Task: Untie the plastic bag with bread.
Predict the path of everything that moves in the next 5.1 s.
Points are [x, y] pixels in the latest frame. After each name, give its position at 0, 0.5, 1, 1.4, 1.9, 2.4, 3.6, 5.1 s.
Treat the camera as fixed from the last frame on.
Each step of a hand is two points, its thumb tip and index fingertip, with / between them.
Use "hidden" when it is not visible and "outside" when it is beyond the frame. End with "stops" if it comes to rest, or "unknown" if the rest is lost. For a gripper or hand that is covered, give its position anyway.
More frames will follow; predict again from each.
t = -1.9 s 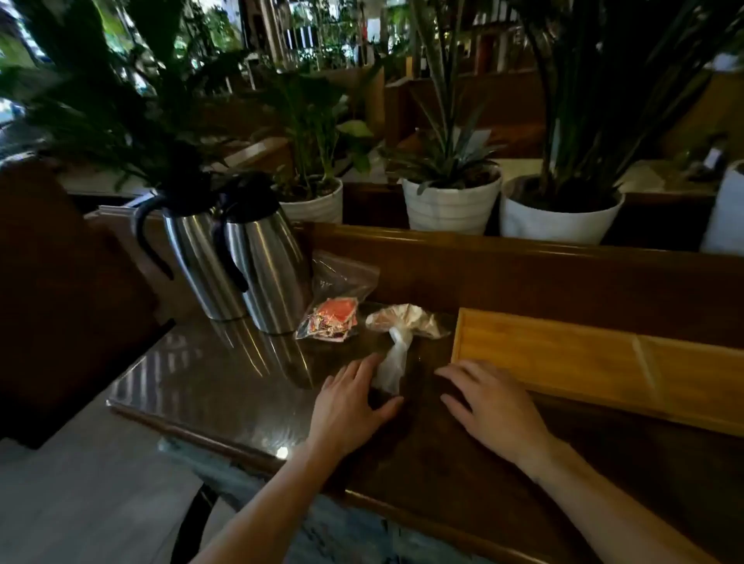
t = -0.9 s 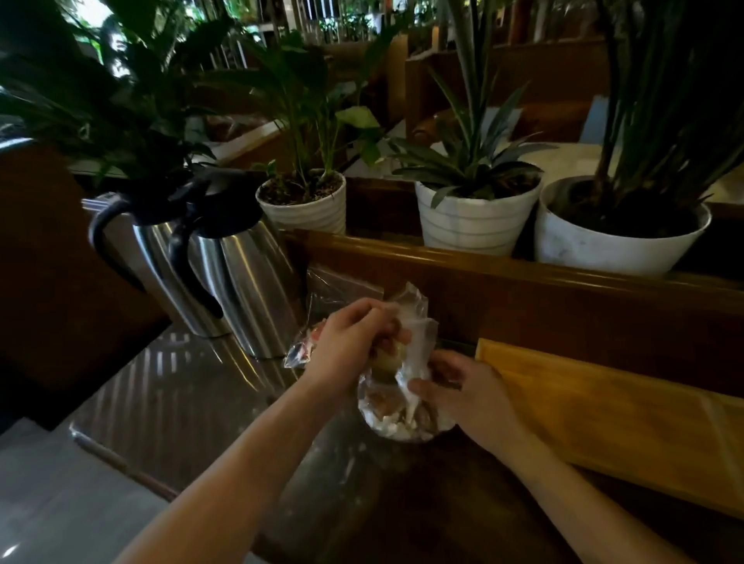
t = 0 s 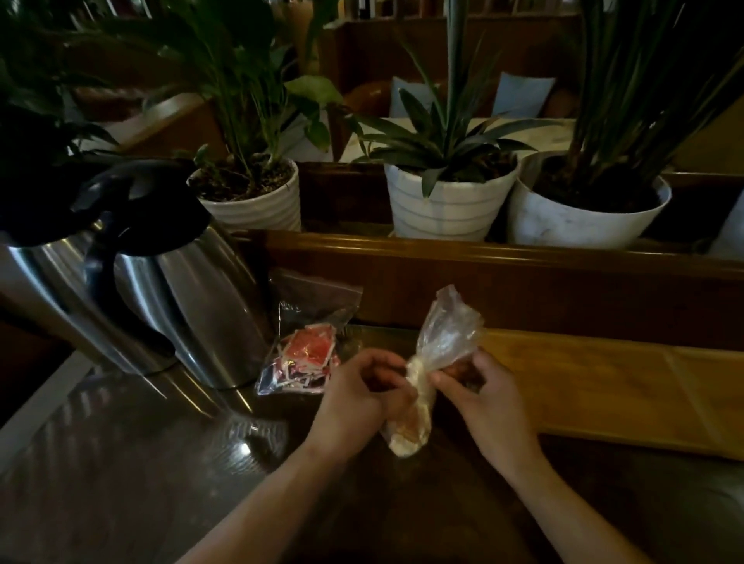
large thin clear plastic bag: [427, 372] [443, 383] [427, 395] [428, 397] [430, 411] [445, 431] [460, 425] [473, 372]
bunch of bread pieces: [408, 428] [425, 439] [415, 432] [428, 437] [429, 449] [447, 469] [458, 449] [485, 457]
left hand: [412, 396]/[404, 366] [435, 390]/[431, 370] [418, 381]/[420, 353] [433, 380]/[424, 370] [433, 384]/[434, 381] [432, 390]/[439, 384] [432, 382]/[435, 372] [468, 400]/[464, 345]
right hand: [429, 375]/[434, 357] [434, 415]/[437, 371] [436, 403]/[430, 363] [425, 401]/[426, 368] [437, 433]/[451, 408] [461, 427]/[466, 419] [482, 403]/[480, 394] [574, 277]/[543, 272]

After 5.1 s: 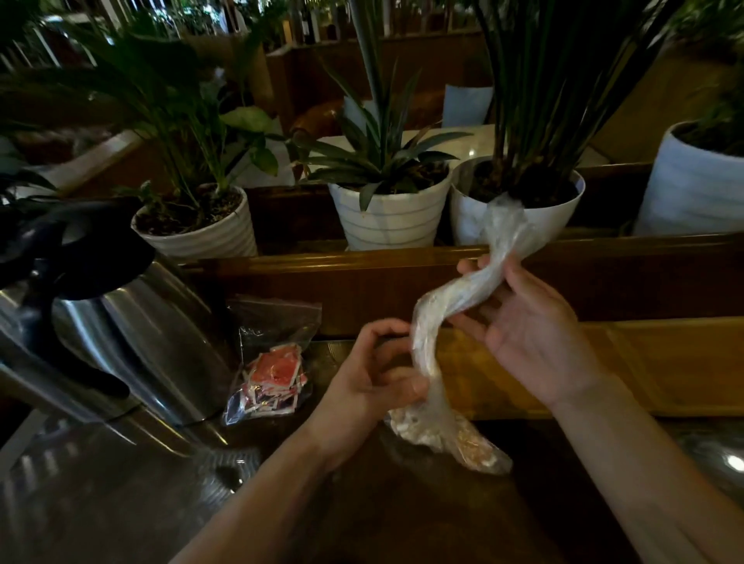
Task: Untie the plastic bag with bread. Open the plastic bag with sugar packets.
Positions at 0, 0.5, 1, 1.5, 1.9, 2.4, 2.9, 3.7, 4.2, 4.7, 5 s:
large thin clear plastic bag: [432, 361] [417, 337] [427, 333] [461, 337] [482, 335] [507, 328] [477, 311] stops
small clear zip bag: [271, 358] [271, 358] [271, 358] [271, 358] [271, 358] [271, 358] [271, 358] [272, 356] [264, 375] [318, 457] outside
bunch of red sugar packets: [271, 379] [271, 379] [271, 379] [271, 379] [271, 379] [271, 379] [271, 379] [272, 378] [255, 414] [316, 488] outside
bunch of bread pieces: [450, 440] [425, 434] [442, 437] [484, 443] [500, 430] [493, 428] [511, 434] stops
left hand: [422, 387]/[416, 335] [430, 334]/[430, 312] [394, 370]/[395, 362] [398, 345]/[407, 367] [430, 340]/[430, 340] [384, 403]/[393, 399] [270, 414]/[267, 377] [262, 373]/[262, 347] [252, 386]/[249, 371] [336, 378]/[356, 408] [442, 447]/[452, 474]
right hand: [503, 260]/[475, 258] [425, 380]/[418, 370] [496, 361]/[474, 354] [555, 370]/[546, 376] [575, 368]/[576, 360] [556, 427]/[544, 407] [360, 414]/[353, 384] [295, 326]/[311, 315] [310, 348]/[306, 343] [370, 436]/[367, 411] [474, 524]/[474, 483]

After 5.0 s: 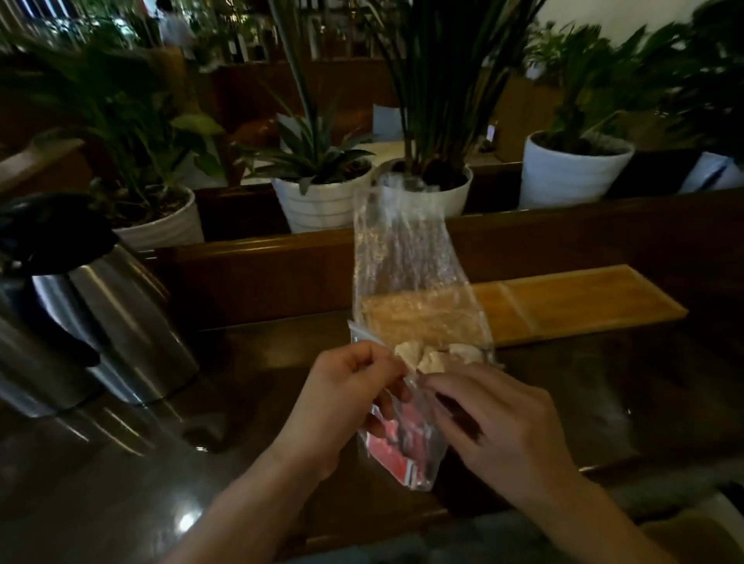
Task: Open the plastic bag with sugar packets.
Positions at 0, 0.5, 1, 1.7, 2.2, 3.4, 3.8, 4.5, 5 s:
small clear zip bag: [405, 419] [582, 511] [590, 524] [583, 526] [596, 531] [581, 504] [574, 501] [538, 466] [547, 450]
bunch of red sugar packets: [395, 444] [568, 543] [558, 553] [542, 550] [555, 547] [549, 523] [541, 529] [488, 487] [483, 456]
left hand: [400, 359]/[409, 377] [550, 433]/[567, 450] [576, 471]/[582, 486] [580, 466]/[558, 494] [583, 482]/[572, 501] [534, 422]/[520, 452] [522, 429]/[515, 444] [429, 476]/[436, 463] [444, 410]/[450, 407]
right hand: [426, 400]/[425, 381] [586, 417]/[549, 432] [581, 453]/[572, 471] [573, 485]/[565, 487] [584, 487]/[590, 514] [619, 498]/[583, 469] [598, 497]/[566, 466] [569, 413]/[562, 405] [625, 415]/[610, 410]

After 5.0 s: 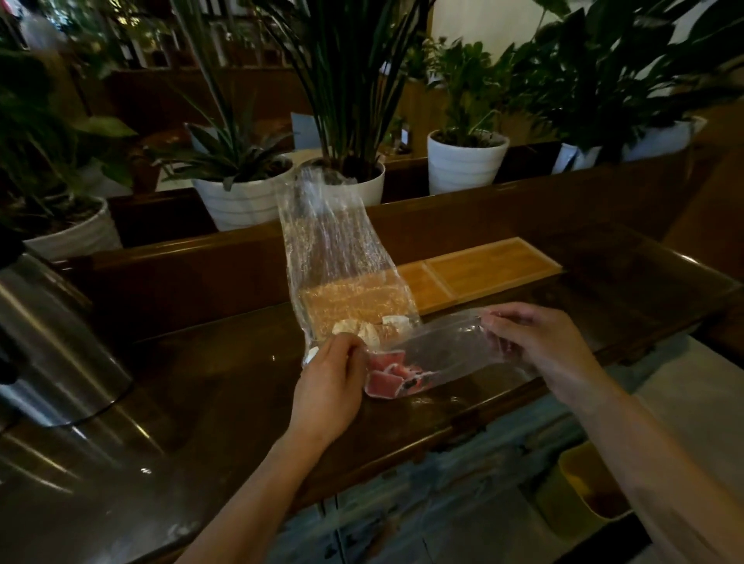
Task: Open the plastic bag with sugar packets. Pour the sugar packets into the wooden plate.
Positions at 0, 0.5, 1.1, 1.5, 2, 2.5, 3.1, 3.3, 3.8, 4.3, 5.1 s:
small clear zip bag: [432, 355] [459, 332] [469, 274] [459, 256] [447, 238] [445, 224] [437, 215] [439, 210] [478, 251] [537, 305] [604, 308]
bunch of red sugar packets: [392, 374] [419, 347] [443, 283] [441, 260] [471, 261] [472, 257] [482, 270] [473, 265] stops
left hand: [361, 349]/[367, 347] [424, 320]/[423, 306] [465, 240]/[471, 234] [468, 215]/[472, 208] [472, 186]/[475, 182] [480, 160]/[484, 156] [475, 146]/[474, 143] [479, 137]/[481, 134] [468, 193]/[468, 194] [513, 243]/[515, 245] [585, 263]/[585, 262]
right hand: [484, 321]/[476, 320] [526, 291]/[522, 295] [542, 238]/[539, 238] [534, 237]/[529, 235] [519, 237]/[514, 233] [514, 230]/[506, 227] [504, 223]/[499, 221] [506, 220]/[499, 216] [555, 212]/[547, 217] [603, 285]/[601, 282] [689, 277]/[687, 266]

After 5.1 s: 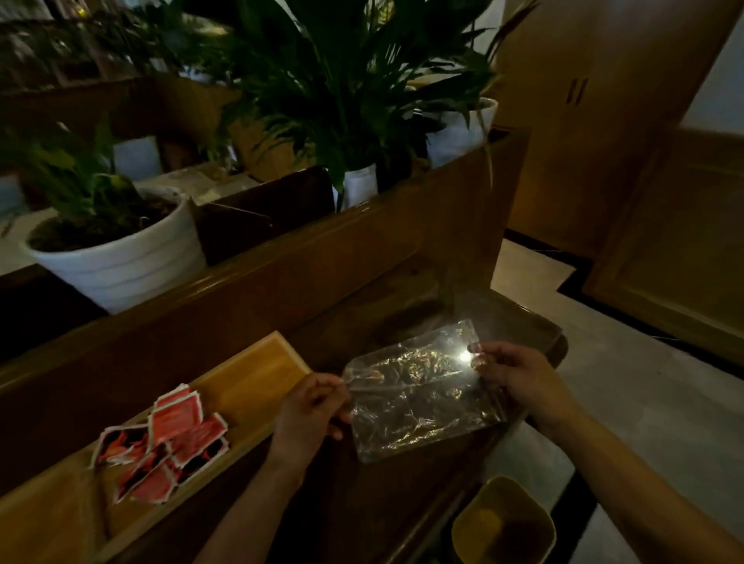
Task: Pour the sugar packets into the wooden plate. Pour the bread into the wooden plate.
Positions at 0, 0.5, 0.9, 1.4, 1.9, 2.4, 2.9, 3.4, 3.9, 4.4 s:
small clear zip bag: [421, 390] [412, 353] [393, 341] [384, 338] [405, 309] stops
left hand: [343, 386]/[345, 382] [362, 347]/[363, 346] [346, 336]/[348, 343] [347, 327]/[342, 328] [371, 413]/[363, 390] outside/[245, 547] outside outside outside outside
right hand: [479, 366]/[470, 353] [464, 317]/[457, 308] [436, 297]/[427, 287] [429, 301]/[427, 281] [420, 367]/[408, 365] [339, 468]/[320, 455] outside outside outside unknown

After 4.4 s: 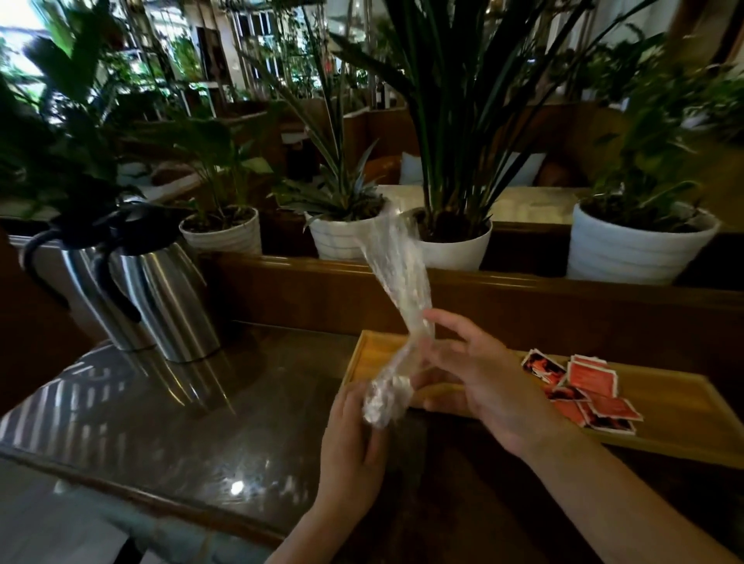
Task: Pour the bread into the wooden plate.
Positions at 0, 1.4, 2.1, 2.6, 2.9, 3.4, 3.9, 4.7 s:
large thin clear plastic bag: [405, 316] [434, 352] [427, 359] [424, 355] [421, 357] [378, 305] [384, 264] [394, 244]
bunch of bread pieces: [386, 401] [351, 382] [368, 409] [375, 410] [377, 409] [317, 334] [315, 275] [332, 244]
left hand: [388, 405]/[392, 382] [317, 351]/[337, 347] [327, 335]/[339, 334] [343, 397]/[341, 377] [340, 398]/[345, 388] [288, 305]/[300, 301] [299, 234]/[302, 226] [323, 173]/[327, 167]
right hand: [421, 345]/[420, 311] [545, 309]/[537, 305] [537, 332]/[524, 321] [534, 327]/[524, 320] [540, 329]/[533, 320] [492, 318]/[490, 313] [458, 340]/[467, 329] [454, 338]/[467, 324]

